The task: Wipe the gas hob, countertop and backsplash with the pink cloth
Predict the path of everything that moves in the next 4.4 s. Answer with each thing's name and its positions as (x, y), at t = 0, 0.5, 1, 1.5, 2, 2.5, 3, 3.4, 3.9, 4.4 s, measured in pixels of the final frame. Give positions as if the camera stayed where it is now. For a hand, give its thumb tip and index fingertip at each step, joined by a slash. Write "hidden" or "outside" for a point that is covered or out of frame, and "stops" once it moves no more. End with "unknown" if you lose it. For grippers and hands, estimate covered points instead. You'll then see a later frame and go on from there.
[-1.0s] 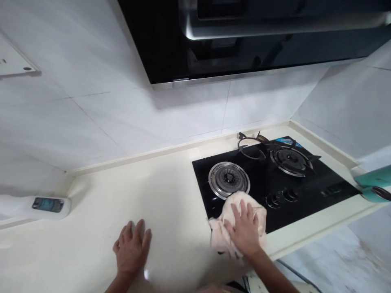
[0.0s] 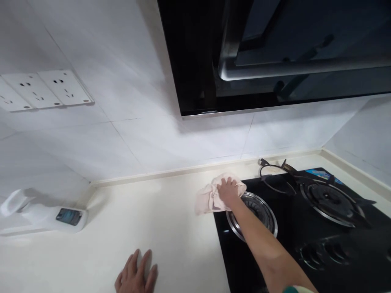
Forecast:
pink cloth: (219, 195) (257, 197) (284, 213) (232, 192) (222, 227) (280, 282) (240, 255) (218, 224) (250, 270) (267, 266)
right hand: (219, 185)/(223, 179) (263, 189)/(269, 193) (288, 201)/(295, 207) (227, 185)/(234, 181) (216, 236)/(215, 220) (274, 275)/(270, 255) (219, 254)/(224, 230) (212, 210)/(218, 197) (240, 257)/(244, 244) (263, 222)/(269, 216)

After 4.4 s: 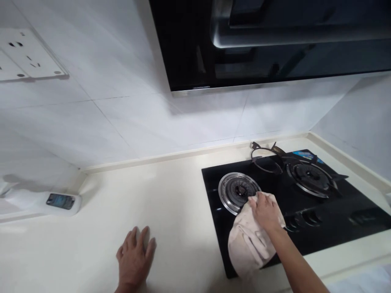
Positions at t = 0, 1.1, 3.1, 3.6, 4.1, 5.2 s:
pink cloth: (252, 234) (224, 186) (268, 208) (271, 198) hidden (335, 227)
right hand: (250, 199)/(256, 193) (233, 215)/(224, 213) (265, 207)/(266, 199) (272, 207)/(275, 189) unknown

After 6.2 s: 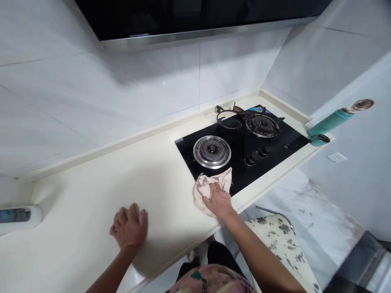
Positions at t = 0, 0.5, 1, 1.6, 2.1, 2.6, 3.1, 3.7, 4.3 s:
pink cloth: (211, 190) (219, 250) (209, 246) (199, 242) (200, 268) (202, 277) (212, 271) (209, 261) (206, 253)
left hand: (141, 209)/(134, 205) (142, 212)/(135, 206) (143, 214)/(136, 206) (153, 231)/(155, 221) (199, 272)/(200, 264) (198, 273)/(200, 270) (133, 277)/(141, 274) (149, 277)/(161, 273) (135, 262)/(147, 264)
right hand: (205, 196)/(208, 186) (225, 251)/(221, 234) unknown

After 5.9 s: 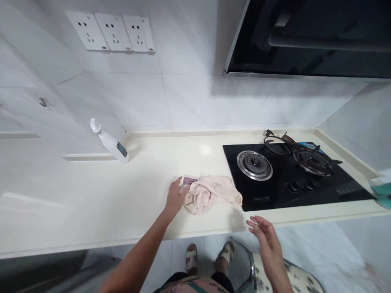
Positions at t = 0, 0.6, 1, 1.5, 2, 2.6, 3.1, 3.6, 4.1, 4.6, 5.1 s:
pink cloth: (211, 194) (193, 196) (227, 220) (225, 211) (215, 171) (193, 145) (178, 165) (205, 161) (206, 223) (206, 210) (177, 150)
left hand: (187, 186)/(182, 177) (151, 197)/(146, 190) (152, 196)/(147, 190) (150, 198)/(147, 192) (148, 201)/(147, 193) (148, 205)/(147, 195) (148, 202)/(146, 194) (151, 201)/(148, 193) (141, 211)/(145, 202) (97, 225)/(95, 217) (93, 228)/(86, 223)
right hand: (256, 224)/(256, 218) (177, 213)/(183, 194) (223, 230)/(221, 219) (212, 218)/(218, 205) (202, 174)/(209, 165) (178, 144)/(186, 140) (172, 172)/(170, 165) (196, 165)/(199, 157) (201, 238)/(199, 222) (193, 223)/(195, 204) (165, 151)/(172, 147)

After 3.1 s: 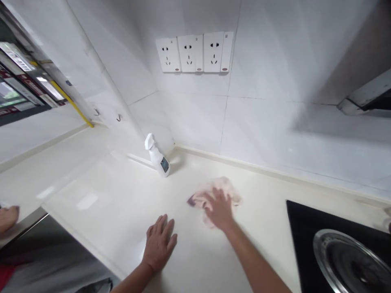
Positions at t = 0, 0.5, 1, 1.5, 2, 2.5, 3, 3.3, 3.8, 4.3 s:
pink cloth: (216, 199) (254, 211) outside outside (219, 177) (192, 182) (153, 198) (136, 235) (201, 290) hidden
left hand: (172, 233)/(172, 220) (175, 233)/(175, 220) (162, 241)/(169, 230) (125, 232)/(128, 220) (122, 232)/(121, 221) (124, 232)/(121, 221) (123, 234)/(119, 221) (113, 238)/(114, 225) (128, 220)/(130, 210) (148, 219)/(149, 206)
right hand: (206, 207)/(206, 194) (238, 210)/(245, 200) outside outside/(223, 275) (205, 173)/(214, 169) (180, 187)/(184, 178) (139, 210)/(141, 198) (116, 265)/(112, 248) outside/(187, 290) unknown

